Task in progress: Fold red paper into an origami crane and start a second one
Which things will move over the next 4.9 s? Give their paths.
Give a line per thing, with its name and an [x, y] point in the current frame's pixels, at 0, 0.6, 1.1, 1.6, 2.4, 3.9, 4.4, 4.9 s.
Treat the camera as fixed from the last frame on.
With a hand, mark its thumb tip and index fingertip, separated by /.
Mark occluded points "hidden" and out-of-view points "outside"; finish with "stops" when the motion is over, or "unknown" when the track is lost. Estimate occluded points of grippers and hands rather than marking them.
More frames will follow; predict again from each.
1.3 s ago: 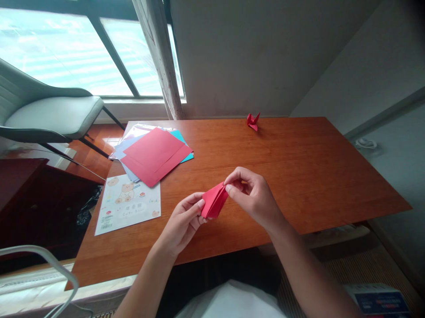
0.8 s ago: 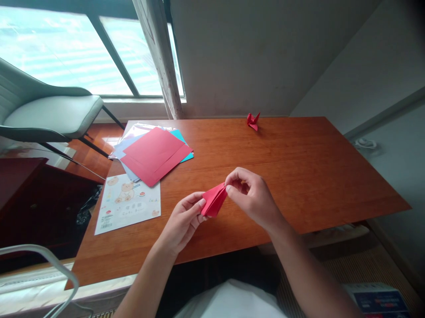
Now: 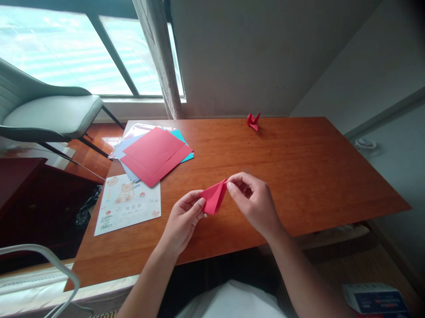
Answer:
folded red origami paper: [214, 197] [215, 195] [211, 191] [218, 203] [223, 206] [220, 192] stops
left hand: [208, 201]/[206, 194] [208, 202]/[207, 196] [207, 200]/[202, 191] [217, 208]/[218, 209] [229, 209]/[230, 215] [222, 189]/[220, 194] [219, 180]/[217, 187] [217, 179]/[216, 183]
right hand: [229, 184]/[227, 190] [230, 186]/[228, 193] [211, 199]/[212, 190] [214, 199]/[215, 203] [219, 186]/[223, 197] [220, 201]/[221, 201] [219, 204]/[220, 203] [218, 205]/[218, 203]

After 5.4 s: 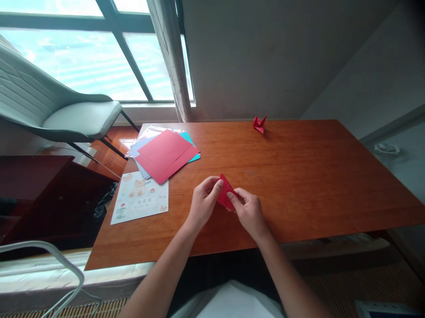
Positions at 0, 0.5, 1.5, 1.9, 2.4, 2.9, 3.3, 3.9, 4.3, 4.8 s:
folded red origami paper: [226, 192] [236, 195] [221, 178] [220, 179] [219, 179] [216, 176] [220, 179] [229, 179] [233, 182] [232, 188]
left hand: [225, 182]/[226, 186] [236, 197]/[231, 204] [227, 186]/[226, 185] [224, 184]/[228, 182] [222, 184]/[225, 181] [219, 182]/[224, 179] [222, 185]/[228, 180] [224, 185]/[231, 181] [230, 193]/[233, 186] [228, 194]/[230, 184]
right hand: [228, 193]/[227, 201] [232, 185]/[234, 193] [230, 187]/[233, 185] [232, 187]/[229, 181] [229, 190]/[228, 175] [222, 194]/[215, 185] [229, 187]/[224, 178] [235, 183]/[234, 180] [239, 186]/[239, 183] [242, 190]/[239, 186]

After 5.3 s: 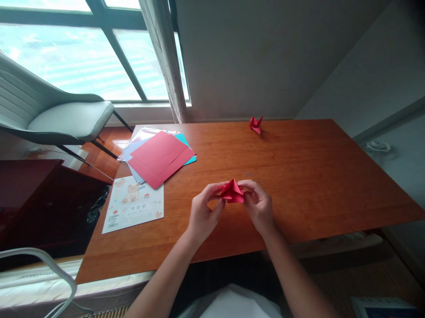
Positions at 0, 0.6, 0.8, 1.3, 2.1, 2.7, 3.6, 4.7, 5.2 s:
left hand: [226, 199]/[227, 188] [225, 198]/[227, 188] [226, 198]/[227, 189] [225, 198]/[230, 189] [229, 201]/[230, 197] [224, 198]/[222, 190] [230, 200]/[228, 200] [237, 206]/[233, 206] [237, 203]/[234, 204]
right hand: [240, 193]/[238, 187] [240, 193]/[237, 186] [239, 195]/[237, 186] [240, 194]/[236, 189] [240, 195]/[235, 192] [239, 196]/[235, 193] [233, 196]/[231, 197] [240, 171]/[235, 178] [231, 176]/[229, 183]

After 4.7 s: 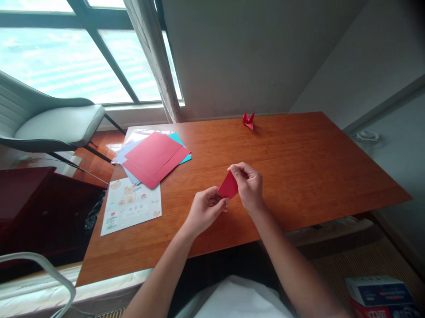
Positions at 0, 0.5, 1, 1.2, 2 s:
folded red origami paper: [228, 185] [222, 190] [220, 182] stops
left hand: [232, 200]/[228, 200] [231, 197]/[229, 199] [228, 191]/[224, 195] stops
right hand: [233, 166]/[229, 173] [224, 172]/[223, 179] [224, 181]/[225, 188] [224, 180]/[222, 184] [226, 183]/[225, 182]

